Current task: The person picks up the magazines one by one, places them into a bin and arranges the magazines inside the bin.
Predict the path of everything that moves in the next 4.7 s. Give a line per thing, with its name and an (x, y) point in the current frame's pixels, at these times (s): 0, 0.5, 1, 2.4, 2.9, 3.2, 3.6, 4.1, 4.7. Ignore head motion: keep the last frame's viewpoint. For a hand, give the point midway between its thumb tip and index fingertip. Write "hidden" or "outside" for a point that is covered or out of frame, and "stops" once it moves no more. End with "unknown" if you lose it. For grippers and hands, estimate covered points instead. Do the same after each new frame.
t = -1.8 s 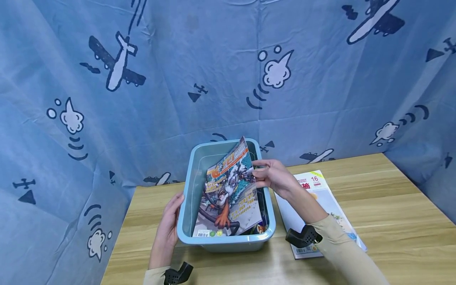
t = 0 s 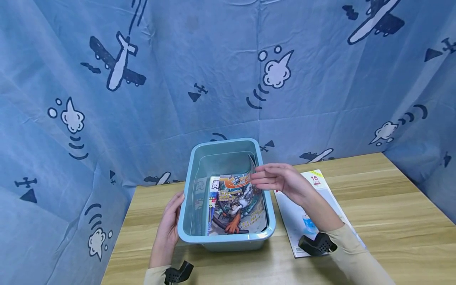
right hand: (268, 168) (275, 168) (285, 168) (311, 167) (318, 169) (321, 171) (328, 172) (336, 173) (343, 171)

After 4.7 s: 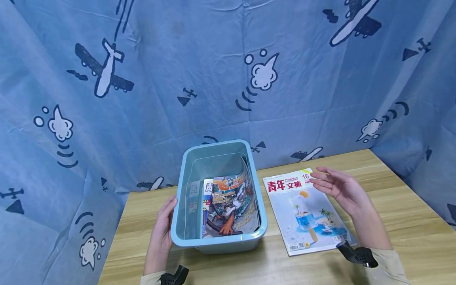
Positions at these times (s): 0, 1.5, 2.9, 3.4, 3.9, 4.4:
right hand: (330, 168) (337, 171) (342, 179) (341, 182) stops

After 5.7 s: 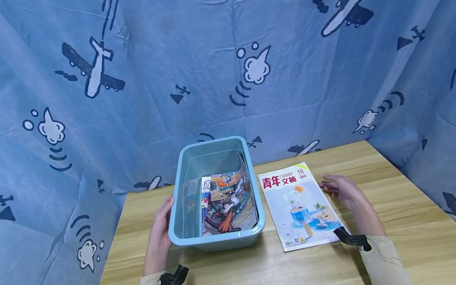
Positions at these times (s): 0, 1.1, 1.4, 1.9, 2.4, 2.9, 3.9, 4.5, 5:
right hand: (331, 177) (329, 176) (328, 176) (328, 179) (324, 187) (324, 185) (324, 178) (319, 184) (320, 187)

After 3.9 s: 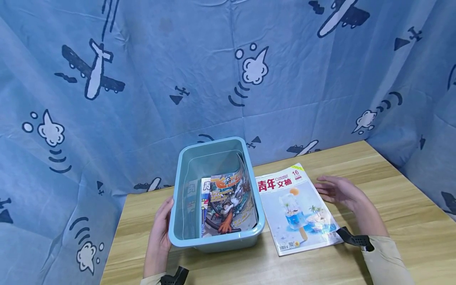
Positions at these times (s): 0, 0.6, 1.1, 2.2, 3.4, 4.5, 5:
white magazine with red title and popsicle picture: (297, 208) (297, 209) (297, 208) (297, 208) (301, 199) (304, 194) (304, 194)
right hand: (324, 178) (319, 185) (319, 187) (321, 191) (329, 182) (334, 178) (334, 178)

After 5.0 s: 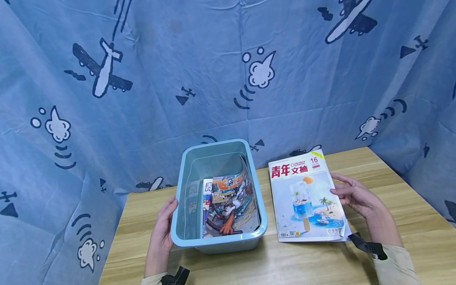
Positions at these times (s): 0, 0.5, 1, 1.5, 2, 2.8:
white magazine with red title and popsicle picture: (306, 198) (306, 198) (306, 198) (307, 195) (308, 188) (311, 185)
right hand: (338, 183) (338, 182) (338, 182) (340, 181) (343, 177) (347, 173)

